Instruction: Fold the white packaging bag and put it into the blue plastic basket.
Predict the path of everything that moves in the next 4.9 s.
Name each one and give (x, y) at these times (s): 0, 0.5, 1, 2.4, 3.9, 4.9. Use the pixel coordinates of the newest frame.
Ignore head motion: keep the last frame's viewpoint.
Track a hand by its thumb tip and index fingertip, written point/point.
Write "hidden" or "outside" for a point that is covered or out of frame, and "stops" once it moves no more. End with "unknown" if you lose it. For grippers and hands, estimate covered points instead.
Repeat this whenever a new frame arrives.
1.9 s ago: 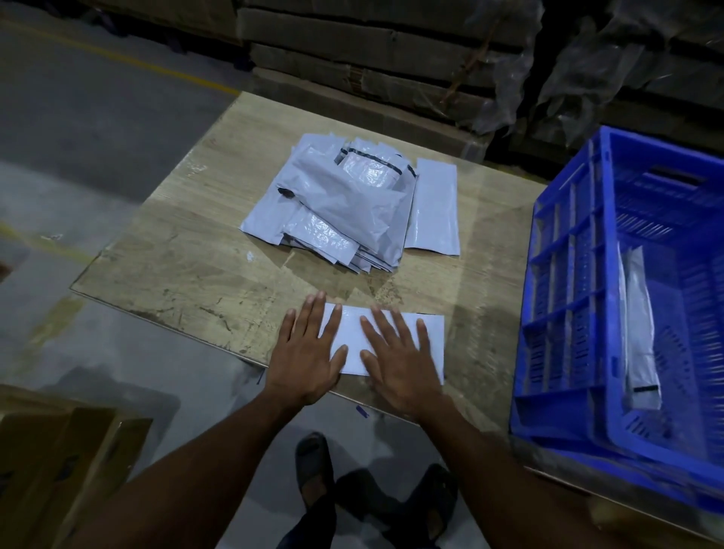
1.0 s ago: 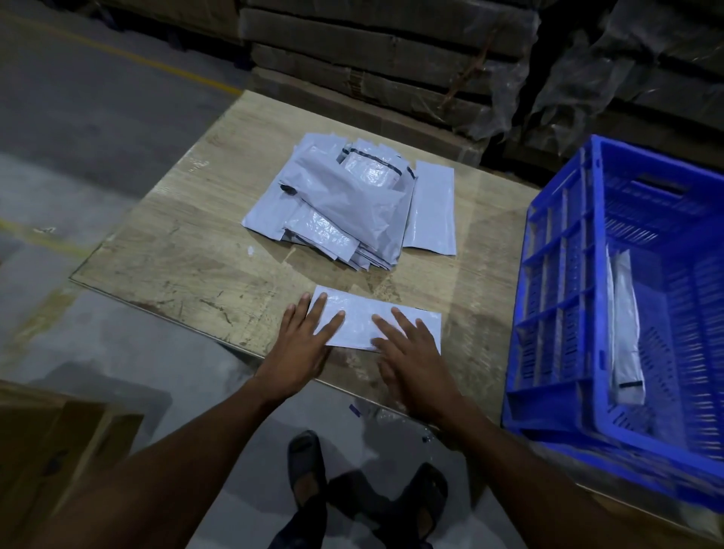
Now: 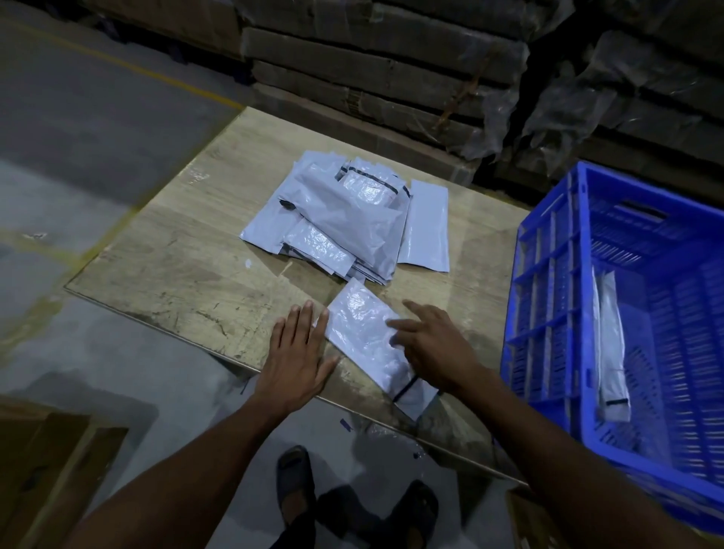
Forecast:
white plastic packaging bag: (381, 346) (368, 362) (373, 364) (375, 354) (654, 354) (627, 361)
left hand: (334, 355)/(320, 308) (356, 345)/(355, 328) (354, 362)/(356, 328) (328, 373)/(351, 342) (463, 378)/(458, 338) (447, 377)/(442, 345)
right hand: (417, 358)/(396, 349) (367, 375)/(359, 342) (384, 383)/(401, 343) (376, 418)/(357, 398) (665, 375)/(646, 358) (637, 324)/(634, 305)

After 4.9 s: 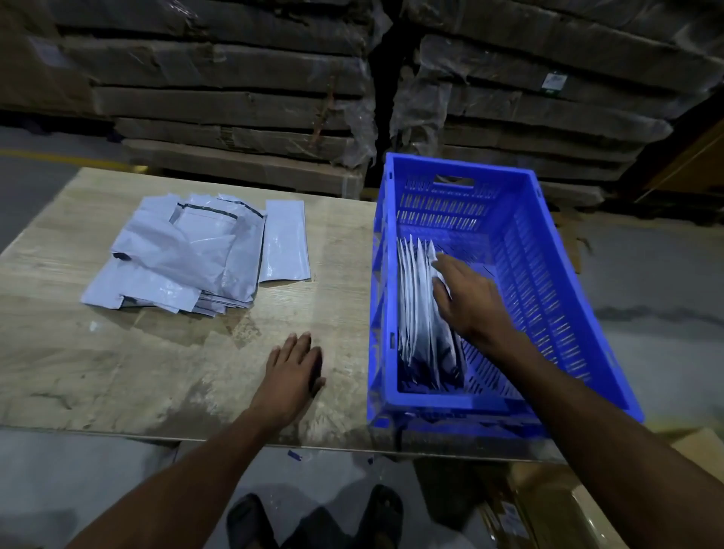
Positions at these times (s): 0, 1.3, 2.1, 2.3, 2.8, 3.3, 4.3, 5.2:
white plastic packaging bag: (285, 240) (288, 274) (261, 367) (235, 381) (233, 382) (234, 380) (238, 380) (232, 381)
left hand: (322, 377)/(316, 348) (247, 368)/(229, 333) (170, 406)/(196, 370) (166, 397)/(181, 367) (230, 385)/(230, 353) (229, 387)/(228, 356) (193, 394)/(185, 356) (226, 391)/(229, 359)
right hand: (438, 281)/(438, 265) (274, 325)/(283, 317) (253, 370)/(259, 348) (227, 384)/(241, 367) (238, 383)/(241, 352) (239, 383)/(243, 353) (196, 397)/(213, 363) (238, 388)/(243, 355)

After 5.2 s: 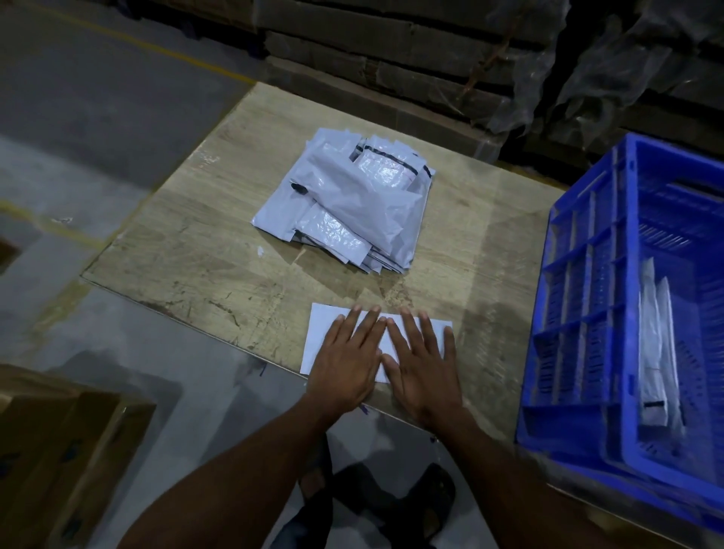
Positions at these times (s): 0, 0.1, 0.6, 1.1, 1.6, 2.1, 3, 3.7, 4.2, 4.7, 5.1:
white plastic packaging bag: (378, 345) (378, 346) (382, 348) (384, 345) (378, 344) (379, 341) (392, 341) (387, 353) stops
left hand: (374, 354)/(377, 322) (375, 354)/(373, 318) (365, 372)/(348, 316) (363, 370)/(360, 317) (361, 379)/(353, 324) (342, 368)/(345, 340) (358, 365)/(338, 310) (380, 347)/(374, 328) (379, 359)/(377, 323) (364, 371)/(361, 325) (364, 370)/(354, 322)
right hand: (387, 356)/(393, 323) (388, 362)/(400, 324) (389, 372)/(402, 319) (395, 392)/(400, 362) (378, 385)/(388, 344) (386, 383)/(387, 345) (435, 365)/(399, 350) (388, 361)/(386, 330) (396, 370)/(414, 331) (378, 368)/(384, 330) (395, 379)/(420, 328)

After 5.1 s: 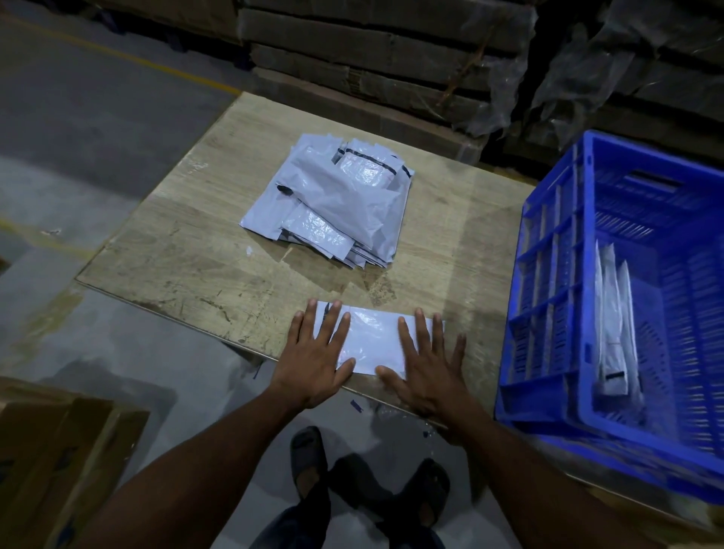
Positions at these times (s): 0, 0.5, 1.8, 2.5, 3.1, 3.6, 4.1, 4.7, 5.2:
white plastic packaging bag: (376, 342) (377, 333) (659, 223) (679, 332) (652, 334) (631, 329) (637, 321) stops
left hand: (351, 359)/(341, 315) (365, 363)/(352, 307) (442, 348)/(431, 308) (467, 340)/(471, 300) (461, 342)/(475, 301) (469, 341)/(475, 300) (402, 338)/(388, 321) (336, 316)/(319, 289) (336, 314)/(318, 286)
right hand: (380, 365)/(403, 317) (395, 366)/(396, 366) (663, 225)/(655, 193) (678, 335)/(660, 324) (647, 336)/(630, 331) (640, 346)/(623, 301) (568, 249)/(560, 230) (359, 250)/(344, 207) (366, 239)/(347, 198)

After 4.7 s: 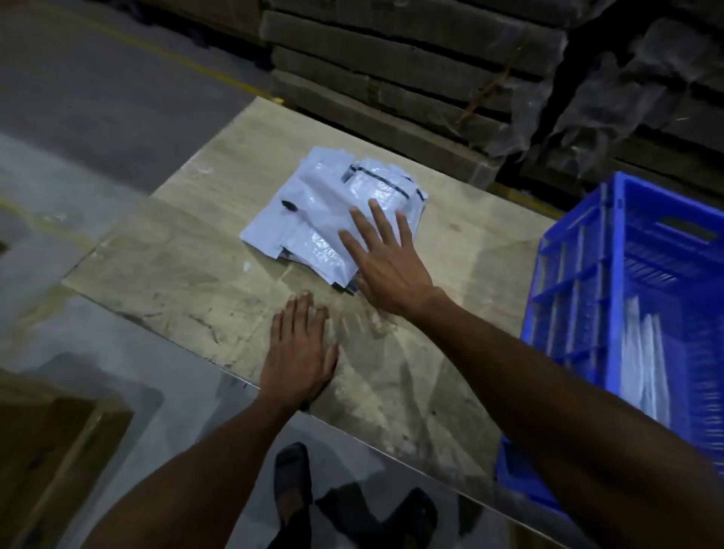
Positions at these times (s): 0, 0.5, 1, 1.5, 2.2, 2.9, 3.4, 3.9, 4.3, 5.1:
crumpled white packaging bag: (342, 221) (339, 230) (366, 357) (364, 362) (360, 359) (358, 370) stops
left hand: (332, 345)/(317, 313) (333, 343)/(316, 310) (317, 354)/(297, 309) (304, 381)/(326, 330) (323, 351)/(339, 324) (364, 373)/(365, 335) (363, 377)/(366, 342) (342, 373)/(340, 332) (346, 376)/(343, 333) (376, 377)/(379, 344)
right hand: (363, 277)/(351, 230) (372, 267)/(355, 222) (394, 416)/(385, 368) (392, 400)/(388, 359) (378, 375)/(385, 344) (374, 381)/(385, 346) (373, 381)/(380, 353) (374, 383)/(386, 352) (368, 368)/(385, 338) (389, 383)/(397, 352)

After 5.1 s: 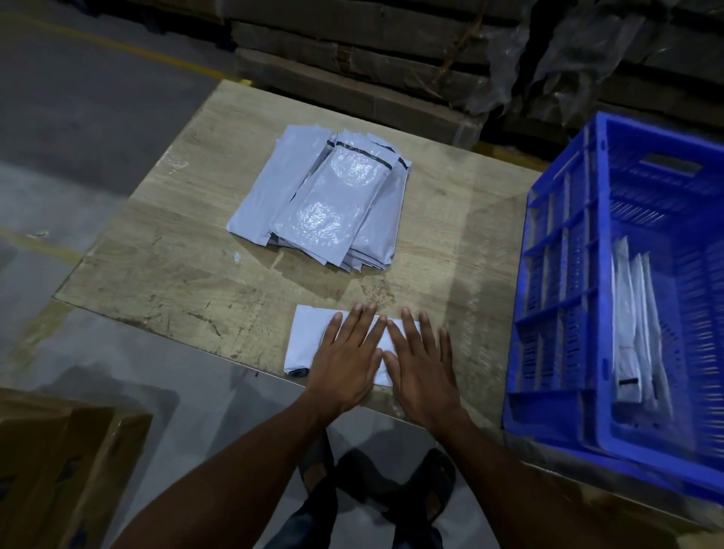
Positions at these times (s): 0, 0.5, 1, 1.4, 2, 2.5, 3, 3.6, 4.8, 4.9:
crumpled white packaging bag: (362, 346) (360, 347) (363, 344) (366, 339) (363, 328) (375, 336) (372, 339) (378, 343) (373, 339) (372, 338)
left hand: (379, 349)/(378, 317) (357, 352)/(343, 313) (356, 353)/(344, 314) (359, 352)/(349, 302) (325, 340)/(309, 292) (332, 346)/(312, 298) (360, 336)/(354, 312) (366, 346)/(366, 312) (352, 349)/(356, 313) (357, 351)/(357, 314)
right hand: (392, 353)/(397, 323) (365, 355)/(370, 322) (377, 357)/(385, 321) (384, 380)/(374, 338) (379, 366)/(371, 359) (413, 351)/(389, 334) (377, 350)/(374, 324) (395, 354)/(401, 318) (375, 351)/(380, 322) (377, 352)/(382, 321)

